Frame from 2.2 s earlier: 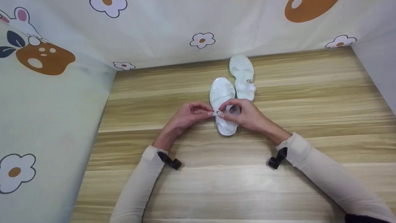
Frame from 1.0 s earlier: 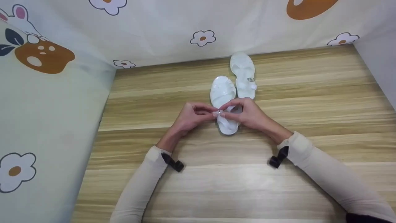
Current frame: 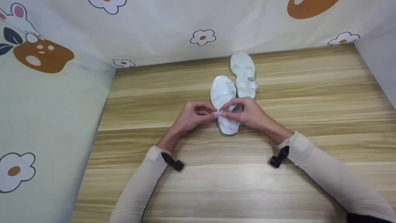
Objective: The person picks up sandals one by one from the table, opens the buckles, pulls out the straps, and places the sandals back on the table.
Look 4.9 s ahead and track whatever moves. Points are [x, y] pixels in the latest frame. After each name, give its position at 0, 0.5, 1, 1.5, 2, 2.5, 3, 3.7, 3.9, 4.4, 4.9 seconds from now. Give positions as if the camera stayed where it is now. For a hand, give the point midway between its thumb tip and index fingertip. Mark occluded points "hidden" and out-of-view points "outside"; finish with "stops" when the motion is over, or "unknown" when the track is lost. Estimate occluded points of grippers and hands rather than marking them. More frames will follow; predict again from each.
right hand: [220, 115] [219, 114] [222, 115] [223, 114] [223, 113] [222, 116] [223, 115] [228, 113] [229, 114] [225, 112] [226, 109]

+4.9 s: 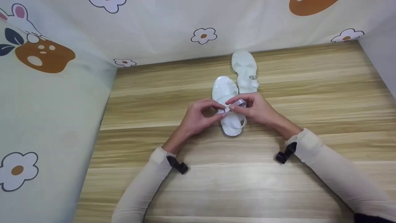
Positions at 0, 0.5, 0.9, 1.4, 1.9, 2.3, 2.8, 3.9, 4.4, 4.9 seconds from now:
right hand: [227, 108] [227, 112] [227, 114] [226, 114] [227, 114] [228, 112] [226, 113] [231, 107] [233, 97] [241, 102]

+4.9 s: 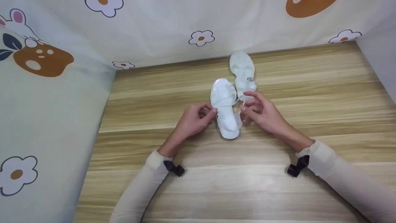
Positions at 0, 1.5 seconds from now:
white sandal with buckle strap: [225, 108] [220, 92]
left hand: [214, 114] [212, 100]
right hand: [239, 104] [223, 96]

